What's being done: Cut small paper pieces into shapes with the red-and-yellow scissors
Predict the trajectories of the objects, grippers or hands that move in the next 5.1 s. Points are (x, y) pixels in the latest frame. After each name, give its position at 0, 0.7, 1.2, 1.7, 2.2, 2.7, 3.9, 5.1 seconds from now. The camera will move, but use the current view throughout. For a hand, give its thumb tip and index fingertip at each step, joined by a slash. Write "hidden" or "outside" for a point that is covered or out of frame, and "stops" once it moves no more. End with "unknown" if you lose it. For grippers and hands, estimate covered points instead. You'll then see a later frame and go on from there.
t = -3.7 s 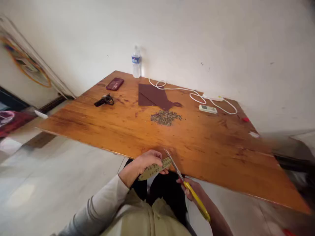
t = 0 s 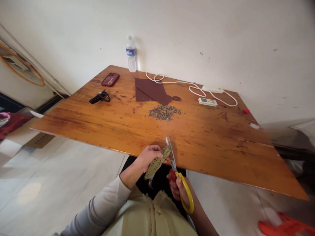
right hand: (177, 175)/(167, 178) (177, 175)/(165, 174) (176, 174)/(165, 176) (175, 175)/(164, 173) (175, 174)/(164, 176) (174, 175)/(163, 173) stops

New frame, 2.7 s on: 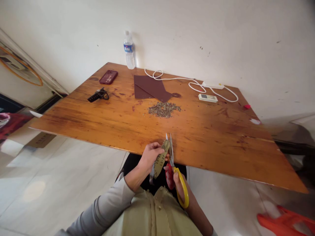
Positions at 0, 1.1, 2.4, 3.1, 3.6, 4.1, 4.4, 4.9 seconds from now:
right hand: (174, 171)/(163, 169) (174, 172)/(162, 173) (174, 172)/(162, 171) (174, 171)/(164, 175) (176, 171)/(165, 171) (176, 171)/(166, 174) (179, 172)/(166, 172) (178, 171)/(168, 175)

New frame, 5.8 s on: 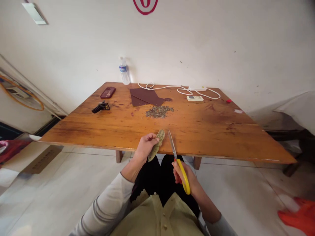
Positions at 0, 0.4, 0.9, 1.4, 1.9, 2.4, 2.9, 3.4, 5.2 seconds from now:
red-and-yellow scissors: (177, 159) (183, 155) (177, 158) (173, 160) (173, 159) (172, 159) (173, 159) (172, 159) hidden
right hand: (170, 161)/(173, 170) (178, 155)/(177, 160) (176, 163)/(173, 164) (176, 162)/(167, 166) (171, 161)/(167, 167) stops

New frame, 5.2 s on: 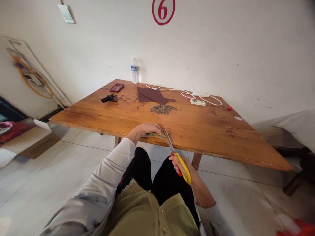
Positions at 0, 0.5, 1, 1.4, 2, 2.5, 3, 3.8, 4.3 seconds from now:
red-and-yellow scissors: hidden (174, 153) (174, 154) (174, 152) (173, 151) (173, 151) (172, 150) stops

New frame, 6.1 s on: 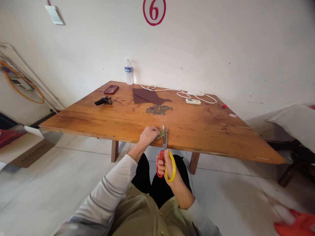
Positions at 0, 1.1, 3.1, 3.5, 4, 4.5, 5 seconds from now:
red-and-yellow scissors: (165, 151) (167, 151) (171, 149) (170, 148) (167, 150) stops
small olive printed paper piece: (158, 136) (157, 137) (153, 137) (158, 135) (158, 142) stops
right hand: (167, 148)/(158, 157) (169, 150)/(161, 159) (169, 152)/(168, 159) (173, 146)/(164, 156) (167, 151)/(160, 156) (164, 152)/(161, 157) (166, 152)/(163, 160)

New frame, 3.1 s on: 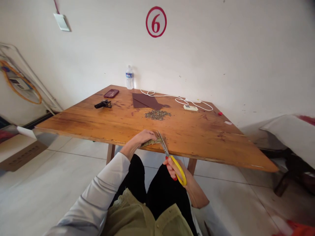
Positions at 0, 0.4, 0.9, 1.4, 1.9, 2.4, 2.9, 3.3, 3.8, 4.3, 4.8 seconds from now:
small olive printed paper piece: (151, 142) (155, 140) (156, 148) stops
right hand: (166, 158)/(166, 165) (171, 152)/(161, 162) (164, 156)/(157, 162) (161, 158)/(158, 163) (163, 158)/(160, 166) (163, 159)/(160, 165) (166, 158)/(159, 165) (164, 159)/(162, 166) (166, 159)/(162, 166) (166, 160)/(163, 168) (167, 160)/(165, 168)

